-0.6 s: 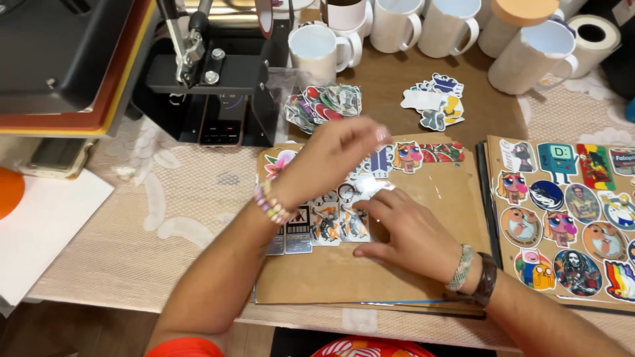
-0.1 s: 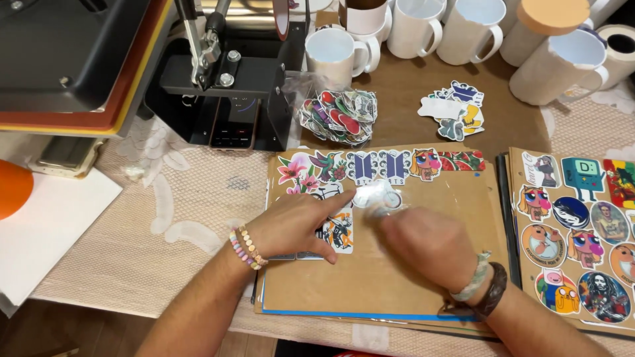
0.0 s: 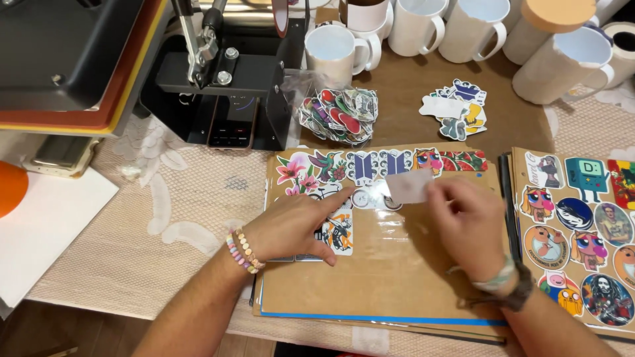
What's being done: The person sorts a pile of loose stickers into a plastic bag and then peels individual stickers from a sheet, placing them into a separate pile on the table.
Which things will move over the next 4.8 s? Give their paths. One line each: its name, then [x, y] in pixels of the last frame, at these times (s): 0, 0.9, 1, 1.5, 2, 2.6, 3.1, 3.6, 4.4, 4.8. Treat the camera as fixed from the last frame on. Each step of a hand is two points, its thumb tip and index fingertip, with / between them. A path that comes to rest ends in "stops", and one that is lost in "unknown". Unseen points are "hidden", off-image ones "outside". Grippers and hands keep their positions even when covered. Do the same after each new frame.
orange and black illustrated sticker with white back: [408, 186] [373, 233] [372, 232] [411, 188] [446, 103] stops
orange and black illustrated sticker with white back: [338, 232] [338, 232] [338, 232] [338, 232] [338, 232] [338, 232] [335, 219] [381, 183] [387, 185] [416, 150]
left hand: [334, 265]/[348, 187] [367, 236]/[369, 233] [367, 236]/[367, 229] [325, 188]/[333, 182] [317, 180]/[331, 172] [330, 177]/[332, 185] [324, 172]/[338, 177] [359, 190]/[371, 173] [373, 183]/[377, 180] [342, 161]/[352, 166]
right hand: [424, 194]/[423, 197] [390, 235]/[382, 237] [391, 234]/[384, 239] [441, 192]/[431, 189] [356, 270]/[354, 243] [328, 268]/[333, 225] [332, 237]/[355, 245] [400, 174]/[395, 193] [401, 180]/[396, 192] [444, 150]/[437, 162]

